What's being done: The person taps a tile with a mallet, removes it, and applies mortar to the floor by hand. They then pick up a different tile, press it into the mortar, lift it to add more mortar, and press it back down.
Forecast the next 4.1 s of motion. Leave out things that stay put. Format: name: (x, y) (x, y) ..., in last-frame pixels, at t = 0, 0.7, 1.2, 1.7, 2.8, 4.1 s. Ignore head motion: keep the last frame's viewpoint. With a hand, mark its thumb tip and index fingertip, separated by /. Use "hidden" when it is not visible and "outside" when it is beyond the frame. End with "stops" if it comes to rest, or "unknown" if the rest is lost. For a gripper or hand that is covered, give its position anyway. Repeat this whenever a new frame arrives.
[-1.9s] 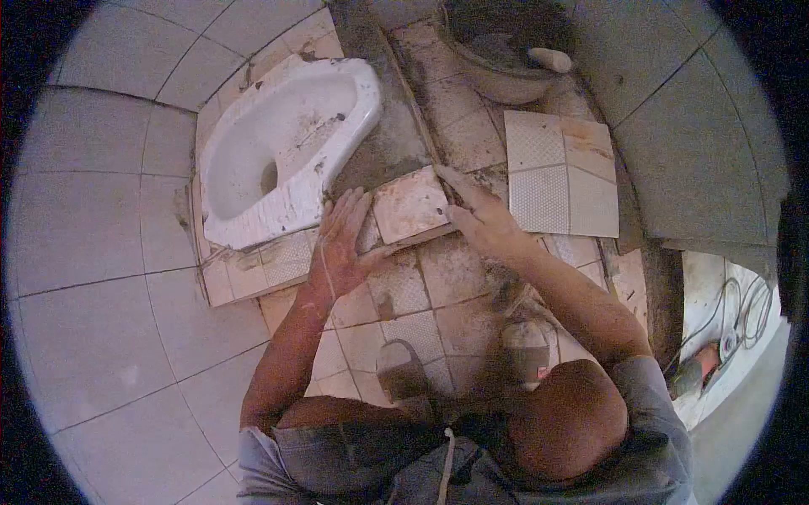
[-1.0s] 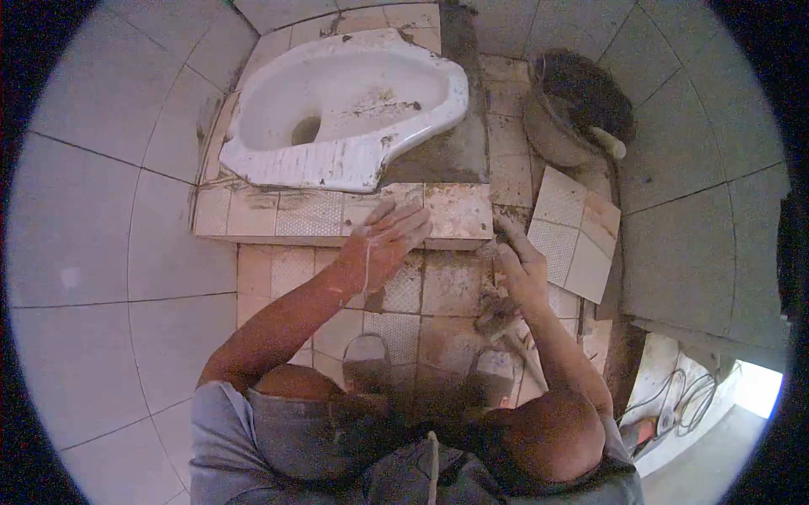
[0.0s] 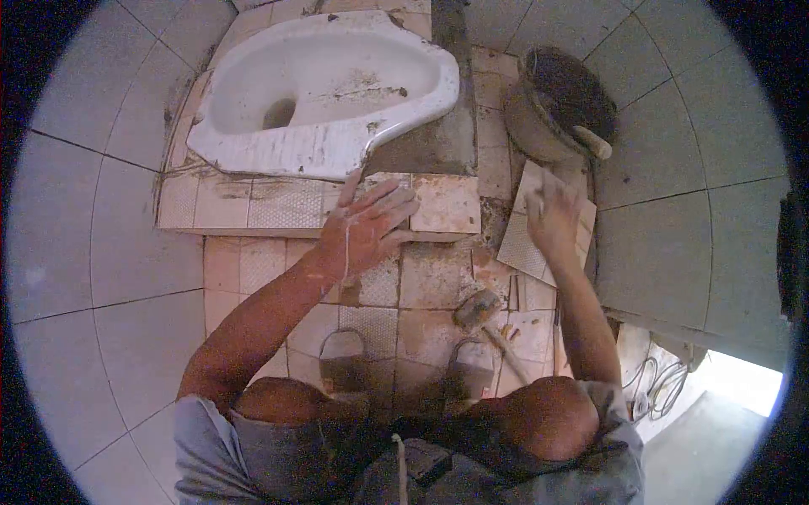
rubber mallet with wooden handle: (480, 313) (493, 289) (434, 189) (437, 189) (445, 189) (481, 204)
left hand: (402, 238)/(413, 206) (406, 238)/(405, 186) (410, 233)/(388, 171) (406, 235)/(391, 175) (403, 236)/(395, 178) (393, 239)/(409, 193)
right hand: (532, 198)/(547, 173) (502, 319)/(514, 320) (463, 226)/(476, 215) (466, 229)/(480, 220) (473, 229)/(480, 211) (501, 247)/(508, 231)

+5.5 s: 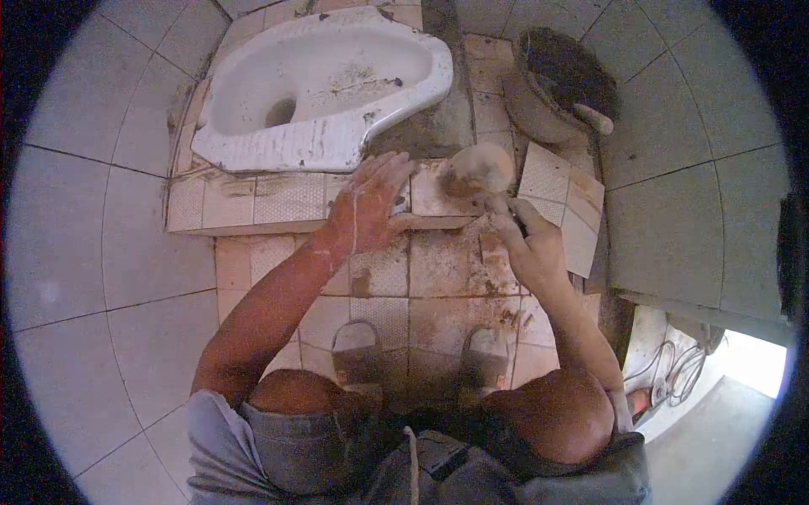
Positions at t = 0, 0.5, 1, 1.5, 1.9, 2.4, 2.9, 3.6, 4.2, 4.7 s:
rubber mallet with wooden handle: (480, 175) (449, 179) (519, 158) (483, 168) (457, 176) (482, 173) (471, 185) (469, 186) (466, 182) (510, 289)
left hand: (411, 220)/(415, 165) (416, 218)/(412, 158) (426, 222)/(424, 156) (425, 219)/(421, 156) (426, 221)/(417, 157) (420, 217)/(420, 157) (416, 220)/(418, 161) (420, 221)/(419, 160) (425, 221)/(419, 161) (428, 222)/(434, 164)
right hand: (500, 217)/(503, 203) (475, 217)/(481, 197) (533, 205)/(537, 192) (506, 211)/(506, 192) (485, 214)/(487, 192) (501, 215)/(499, 201) (497, 223)/(501, 211) (495, 228)/(496, 215) (490, 225)/(490, 207) (520, 319)/(518, 321)

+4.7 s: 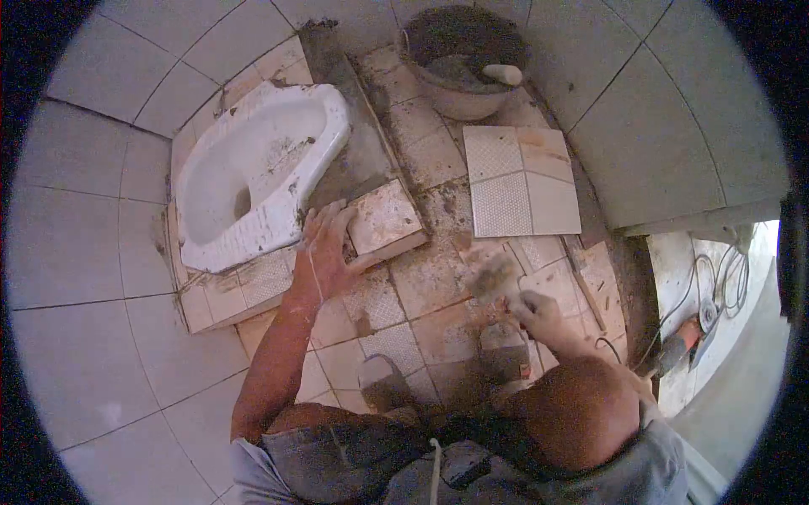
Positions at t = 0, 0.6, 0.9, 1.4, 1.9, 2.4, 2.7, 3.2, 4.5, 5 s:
rubber mallet with wooden handle: (496, 279) (497, 307) stops
left hand: (373, 257)/(352, 206) (358, 265)/(329, 211) (339, 293)/(316, 249) (361, 292)/(357, 254) (368, 268)/(357, 234) (364, 262)/(355, 235) stops
right hand: (513, 306)/(516, 307) (442, 234)/(435, 210) (347, 220)/(327, 205) (383, 207)/(346, 202) (389, 198)/(359, 196) (399, 193)/(370, 187) (410, 189)/(387, 184) (446, 83)/(445, 58) (429, 228)/(419, 207) (440, 242)/(432, 215)

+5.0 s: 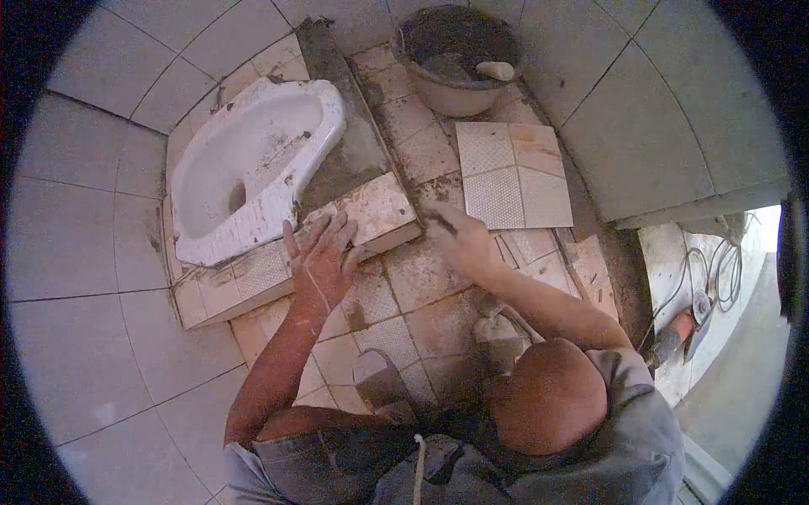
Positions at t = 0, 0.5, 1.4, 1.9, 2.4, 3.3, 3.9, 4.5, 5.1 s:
rubber mallet with wooden handle: (489, 302) (489, 302) (489, 302) (489, 302) (489, 302) (428, 280) (387, 289) (379, 276) (384, 282)
left hand: (356, 250)/(351, 228) (354, 254)/(351, 226) (314, 266)/(310, 236) (293, 282)/(284, 258) (343, 257)/(336, 229) (351, 212)/(335, 191) (353, 214)/(339, 198) (351, 214)/(338, 198) (347, 235)/(341, 205)
right hand: (434, 231)/(426, 205) (426, 247)/(423, 213) (360, 282)/(394, 221) (328, 318)/(334, 254) (454, 184)/(453, 162) (454, 293)/(462, 275) (422, 289)/(430, 271) (418, 280)/(416, 259) (417, 292)/(421, 274)

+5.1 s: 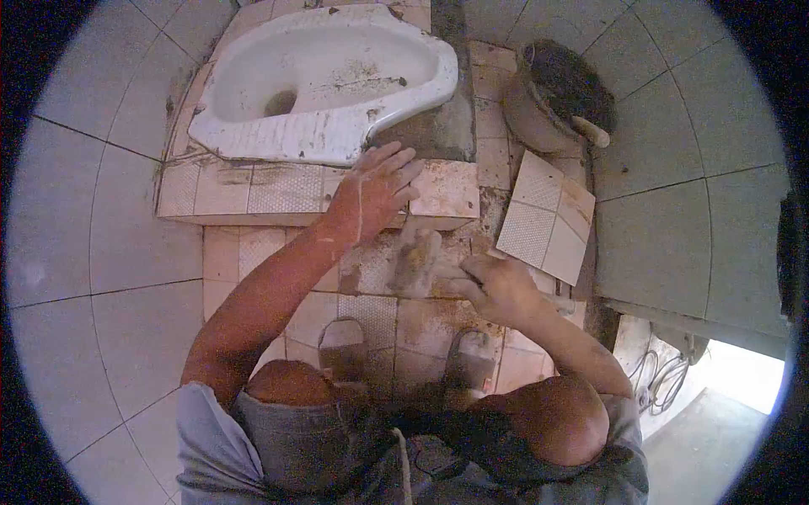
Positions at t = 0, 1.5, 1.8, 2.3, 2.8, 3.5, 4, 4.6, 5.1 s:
rubber mallet with wooden handle: (421, 263) (451, 177) (452, 177) (453, 177) (484, 169) (468, 186) (480, 188) (468, 186) (464, 192)
left hand: (409, 200)/(419, 168) (417, 219)/(419, 157) (413, 213)/(413, 154) (414, 217)/(411, 155) stops
right hand: (460, 287)/(466, 272) (471, 219)/(476, 229) (472, 217)/(471, 231) (472, 221)/(475, 226) (498, 208)/(490, 230) (487, 236)/(477, 219) (497, 232)/(488, 225) (488, 226)/(483, 240) (482, 232)/(478, 239)

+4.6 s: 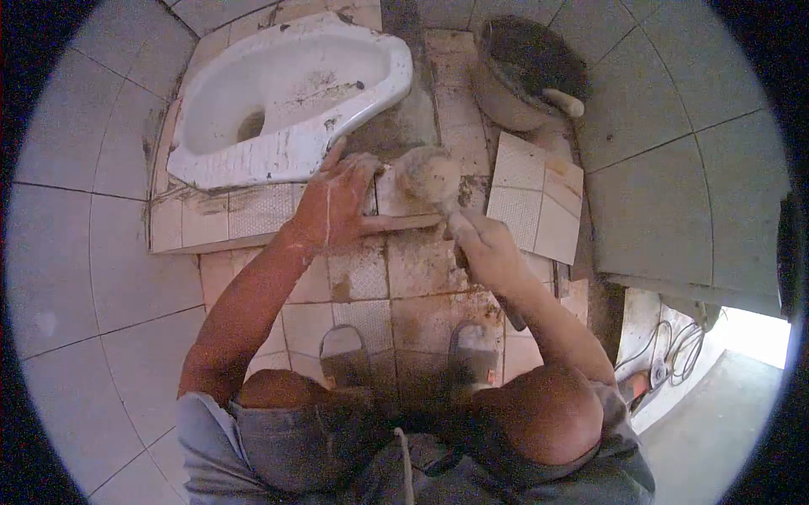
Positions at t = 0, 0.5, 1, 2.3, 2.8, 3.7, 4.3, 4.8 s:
rubber mallet with wooden handle: (431, 181) (432, 186) (492, 288) (498, 285) (423, 149) (391, 147) stops
left hand: (387, 222)/(371, 162) (387, 225)/(373, 161) (365, 228)/(367, 184) (374, 226)/(379, 192) (372, 225)/(381, 187) (372, 231)/(379, 193) (371, 223)/(373, 197) (374, 223)/(377, 191)
right hand: (452, 220)/(454, 234) (452, 226)/(453, 233) (506, 318)/(515, 316) (511, 300)/(512, 305) (435, 178)/(445, 171) (419, 176)/(433, 167) stops

